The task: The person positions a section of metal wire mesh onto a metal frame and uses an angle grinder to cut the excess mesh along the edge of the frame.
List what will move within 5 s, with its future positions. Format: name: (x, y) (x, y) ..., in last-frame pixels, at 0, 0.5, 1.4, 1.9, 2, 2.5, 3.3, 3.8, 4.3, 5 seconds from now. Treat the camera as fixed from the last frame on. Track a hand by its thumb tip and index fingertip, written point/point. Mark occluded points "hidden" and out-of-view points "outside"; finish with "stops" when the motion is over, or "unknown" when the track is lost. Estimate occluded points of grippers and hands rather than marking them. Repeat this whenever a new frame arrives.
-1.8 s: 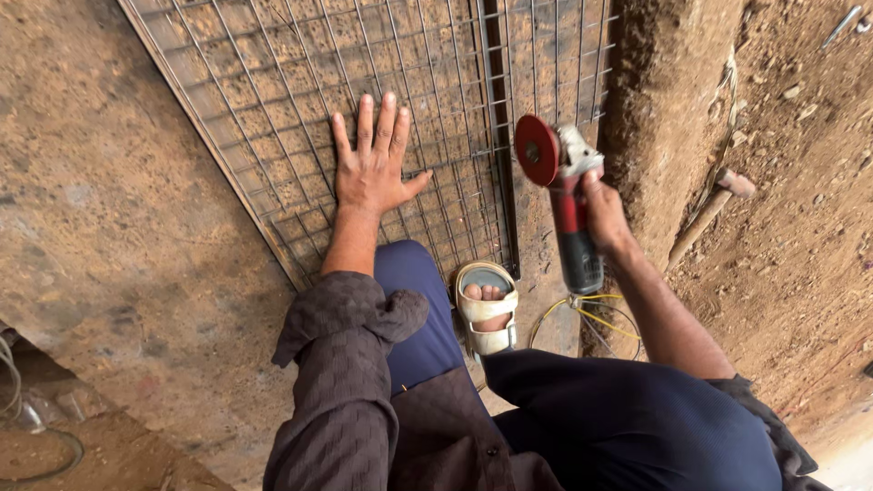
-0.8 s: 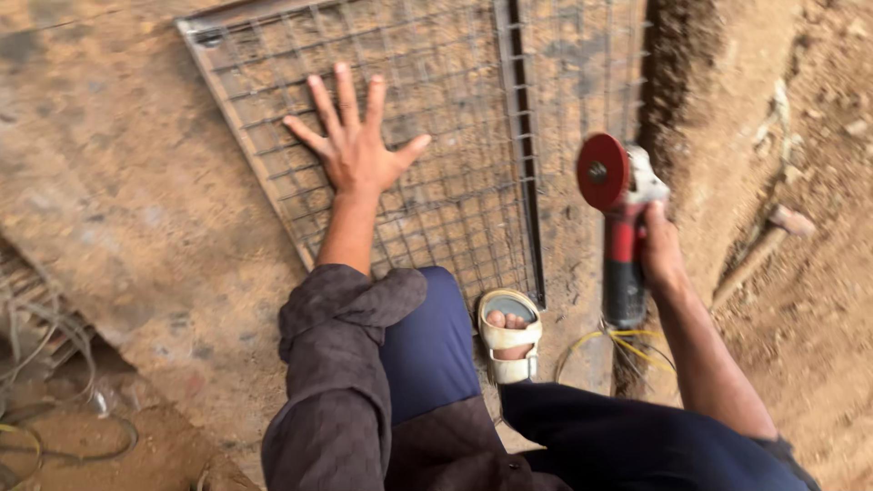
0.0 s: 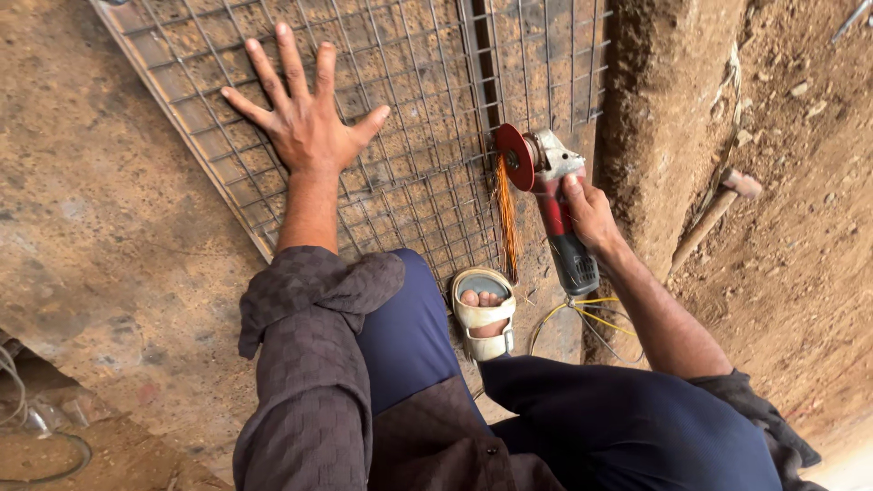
red angle grinder: (554, 207) (547, 194) (541, 175) (541, 151) (539, 159) (545, 137) (542, 116) (536, 98) (529, 84) (534, 49)
right hand: (571, 178)/(555, 197) (565, 166)/(549, 188) (560, 144)/(540, 168) (560, 122)/(546, 140) (561, 127)/(539, 160) (563, 105)/(540, 138) (559, 78)/(537, 114) (556, 57)/(533, 91) (554, 34)/(531, 64) outside/(527, 37)

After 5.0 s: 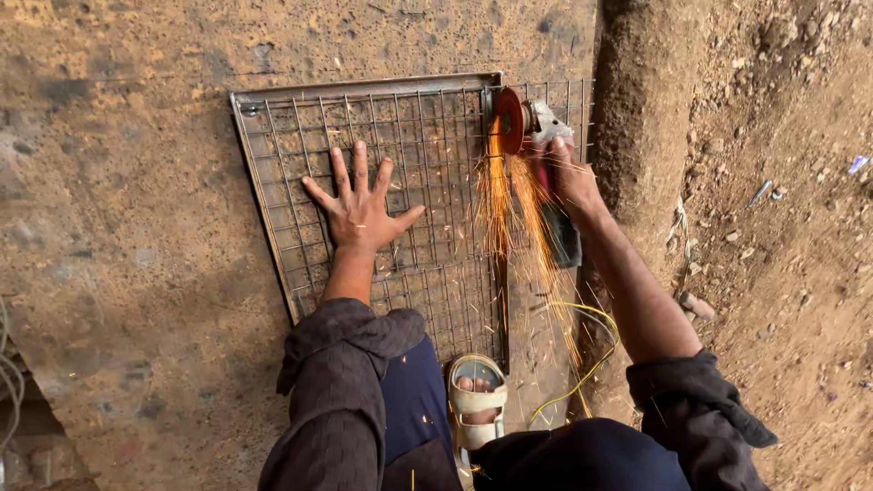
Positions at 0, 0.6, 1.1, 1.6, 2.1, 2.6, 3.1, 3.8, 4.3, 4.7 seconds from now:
red angle grinder: (547, 175) (540, 163) (659, 271) (682, 394) (658, 370) (677, 399) (677, 417) (680, 411) (687, 404) (681, 400)
left hand: (421, 210)/(387, 159) (420, 210)/(386, 159) (423, 197)/(387, 145) (444, 201)/(417, 161) outside/(672, 487) outside/(650, 434) outside/(617, 405) outside/(630, 397) outside/(636, 399) (628, 484)/(632, 400)
right hand: (561, 138)/(541, 166) (558, 129)/(543, 163) (709, 272)/(648, 269) (738, 410)/(675, 379) (707, 390)/(656, 356) (723, 411)/(659, 360) (729, 441)/(658, 389) (730, 444)/(667, 378) (665, 428)/(660, 385) (658, 418)/(650, 387)

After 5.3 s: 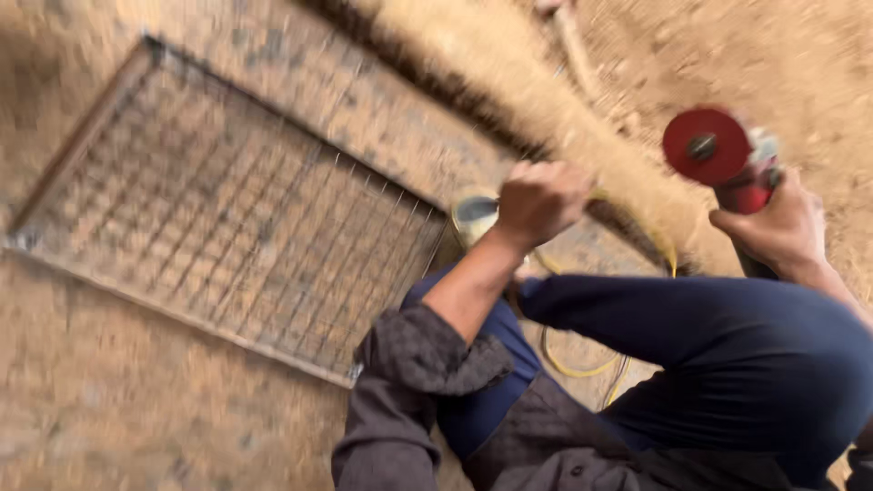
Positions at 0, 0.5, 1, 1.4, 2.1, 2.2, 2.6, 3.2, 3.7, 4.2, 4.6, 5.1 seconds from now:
red angle grinder: (737, 184) (795, 193) outside (763, 65) (731, 7) stops
left hand: (582, 184)/(570, 192) (484, 172)/(462, 152) (545, 308)/(535, 317) (575, 274)/(557, 275) (363, 240)/(299, 273) (358, 243)/(294, 274) (354, 244)/(290, 274) (347, 240)/(284, 269) outside outside outside outside
right hand: (720, 213)/(770, 185) (743, 169)/(779, 172) outside outside unknown

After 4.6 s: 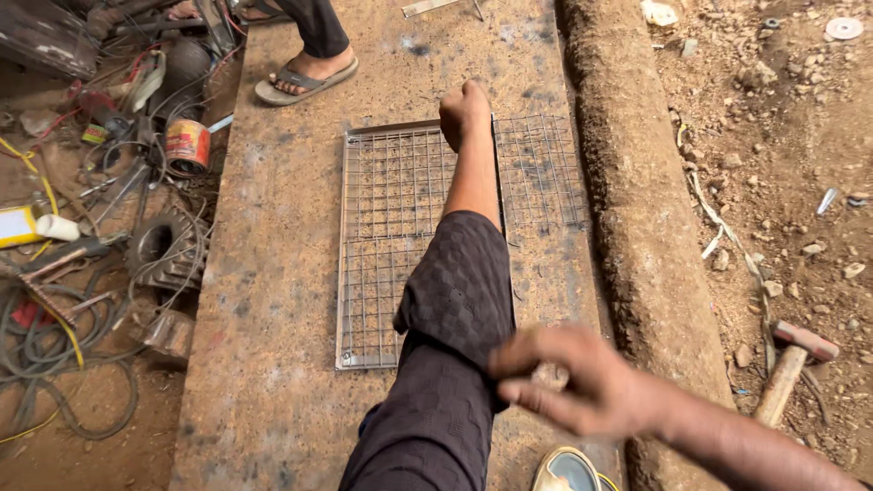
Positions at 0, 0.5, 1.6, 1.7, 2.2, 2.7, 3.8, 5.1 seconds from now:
small wire mesh piece: (393, 297) hidden (430, 268) (435, 259) (491, 234) (505, 253) (473, 268) (466, 283)
left hand: (474, 78)/(460, 87) (471, 77)/(455, 77) (460, 263)/(409, 254) (465, 256)/(412, 244) (492, 259)/(503, 220) (503, 286)/(505, 240) (498, 272)/(447, 270) (483, 289)/(439, 280)
right hand: (508, 391)/(502, 374) (450, 420)/(446, 401) (516, 241)/(537, 227) (524, 235)/(543, 216) (616, 210)/(624, 180) (705, 252)/(707, 220) (629, 249)/(629, 221) (612, 258)/(624, 230)

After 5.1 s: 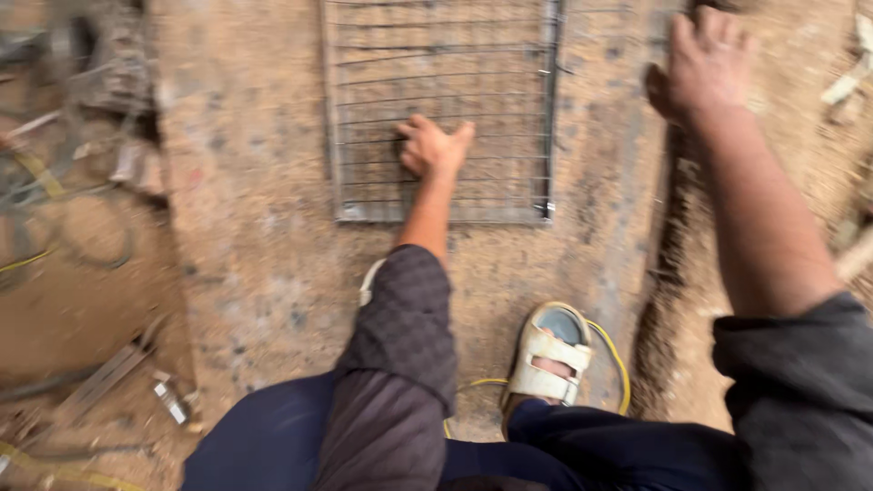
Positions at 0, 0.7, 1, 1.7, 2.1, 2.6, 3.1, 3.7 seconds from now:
small wire mesh piece: (445, 136) (444, 133) (447, 135) (453, 141) (451, 144) (445, 147) (436, 145) (430, 121)
left hand: (471, 126)/(413, 117) (472, 124)/(416, 117) (473, 124)/(420, 122) (474, 129)/(420, 124) (474, 128)/(424, 122) (468, 142)/(419, 137) (458, 134)/(416, 116) (455, 133)/(417, 107)
right hand: (653, 70)/(683, 20) (653, 73)/(685, 25) (617, 68)/(642, 22) (625, 82)/(650, 42) (632, 84)/(655, 44) (639, 97)/(665, 58) (630, 73)/(648, 44) (421, 124)/(427, 83)

